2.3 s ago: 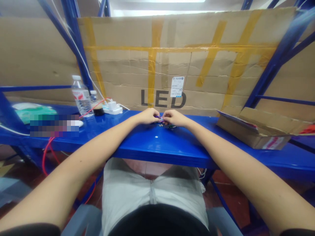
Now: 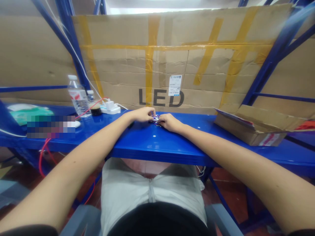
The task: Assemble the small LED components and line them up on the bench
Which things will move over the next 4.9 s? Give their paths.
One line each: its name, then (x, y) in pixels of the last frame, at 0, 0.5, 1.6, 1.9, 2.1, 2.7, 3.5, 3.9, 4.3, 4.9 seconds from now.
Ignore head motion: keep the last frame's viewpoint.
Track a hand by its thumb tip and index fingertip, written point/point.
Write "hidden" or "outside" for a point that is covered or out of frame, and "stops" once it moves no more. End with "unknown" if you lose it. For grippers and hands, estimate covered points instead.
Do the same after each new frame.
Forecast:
left hand: (153, 119)/(154, 118) (155, 120)/(156, 121) (155, 119)/(155, 121) (154, 116)/(155, 118) (155, 118)/(155, 119) (156, 118)/(155, 120) (157, 119)/(157, 119) (157, 118)/(156, 118) (153, 118)/(153, 118) (150, 123)/(149, 122)

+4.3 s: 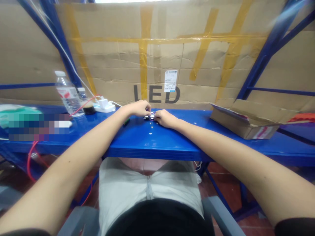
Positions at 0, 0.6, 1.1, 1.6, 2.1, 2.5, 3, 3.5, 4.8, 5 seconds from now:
purple LED laser pen: (151, 118) (150, 119) (150, 119) (145, 120) (145, 120) (147, 119) (155, 109) (152, 110) stops
left hand: (149, 115)/(149, 115) (146, 120)/(144, 119) (146, 120)/(144, 120) (134, 114)/(131, 114) (133, 119)/(130, 117) (143, 120)/(142, 120) (157, 109)/(154, 110) (146, 85)/(157, 97) (141, 85)/(157, 100) (141, 84)/(157, 100)
right hand: (155, 118)/(154, 122) (156, 118)/(155, 122) (163, 111)/(159, 111) (163, 112)/(160, 114) (162, 117)/(160, 119) (161, 117)/(160, 118) (153, 111)/(152, 115) (152, 113)/(148, 114) (154, 111)/(150, 113) (154, 112)/(148, 112)

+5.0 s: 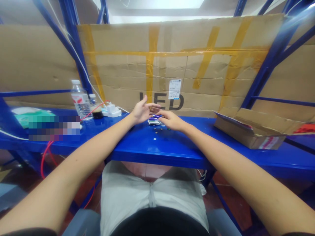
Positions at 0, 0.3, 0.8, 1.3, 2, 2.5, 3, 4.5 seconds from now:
purple LED laser pen: (157, 116) (157, 116) (156, 116) (156, 117) (156, 116) (157, 116) (157, 116) (157, 125)
left hand: (148, 93)/(161, 107) (146, 93)/(161, 107) (146, 93)/(161, 107) (146, 93)/(160, 107) (146, 93)/(160, 107) (146, 93)/(160, 107) (152, 97)/(160, 108) (151, 126)/(151, 125)
right hand: (158, 118)/(153, 118) (158, 118)/(152, 117) (158, 118)/(152, 117) (158, 119)/(152, 118) (159, 117)/(151, 116) (159, 117)/(151, 117) (160, 118)/(158, 116) (164, 126)/(161, 126)

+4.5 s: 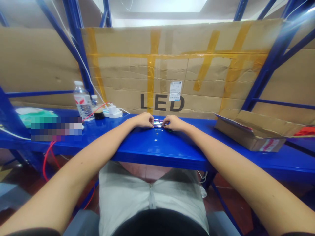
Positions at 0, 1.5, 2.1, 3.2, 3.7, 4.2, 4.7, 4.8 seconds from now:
green pen barrel: hidden (142, 132) (145, 132) (159, 120) (166, 114) (167, 115) (173, 110) (178, 108)
left hand: (152, 127)/(151, 126) (148, 131)/(149, 130) (144, 128)/(144, 127) (162, 118)/(157, 115) (163, 120)/(161, 121) (160, 134)/(167, 129) (158, 129)/(159, 130) (155, 126)/(155, 127)
right hand: (165, 127)/(162, 127) (166, 123)/(165, 125) (165, 123)/(164, 125) (163, 122)/(161, 122) (167, 120)/(167, 118) (168, 120)/(168, 116) (173, 117)/(174, 114) (177, 115)/(178, 112)

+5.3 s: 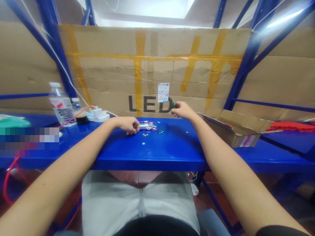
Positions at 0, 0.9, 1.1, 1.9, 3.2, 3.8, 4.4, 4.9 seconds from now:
green pen barrel: (174, 106) (175, 103) (174, 104) (167, 111) (153, 123) (153, 122) (157, 122) (156, 124)
left hand: (134, 134)/(137, 133) (140, 131)/(145, 132) (140, 134)/(145, 134) (142, 133)/(144, 132) (149, 120)/(150, 119) (149, 120)/(150, 121) (147, 126)/(150, 127) (145, 135)/(145, 136)
right hand: (171, 113)/(173, 110) (173, 109)/(174, 107) (172, 110)/(172, 108) (167, 118)/(167, 115) (156, 128)/(152, 125) (155, 127)/(151, 124) (158, 124)/(154, 122) (159, 125)/(155, 124)

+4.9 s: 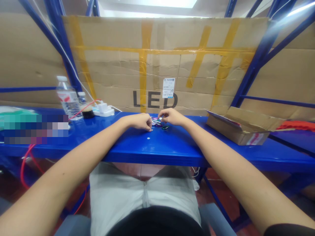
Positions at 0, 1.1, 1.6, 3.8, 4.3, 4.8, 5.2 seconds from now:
green pen barrel: (160, 119) (160, 117) (159, 118) (159, 118) (159, 118) (157, 122) (155, 124)
left hand: (150, 131)/(149, 131) (160, 119)/(159, 116) (152, 130)/(153, 130) unknown
right hand: (163, 120)/(159, 119) (159, 123)/(156, 119) (161, 123)/(159, 119) (158, 122)/(158, 118) (158, 122)/(157, 119) (156, 128)/(157, 125) (156, 129)/(160, 127)

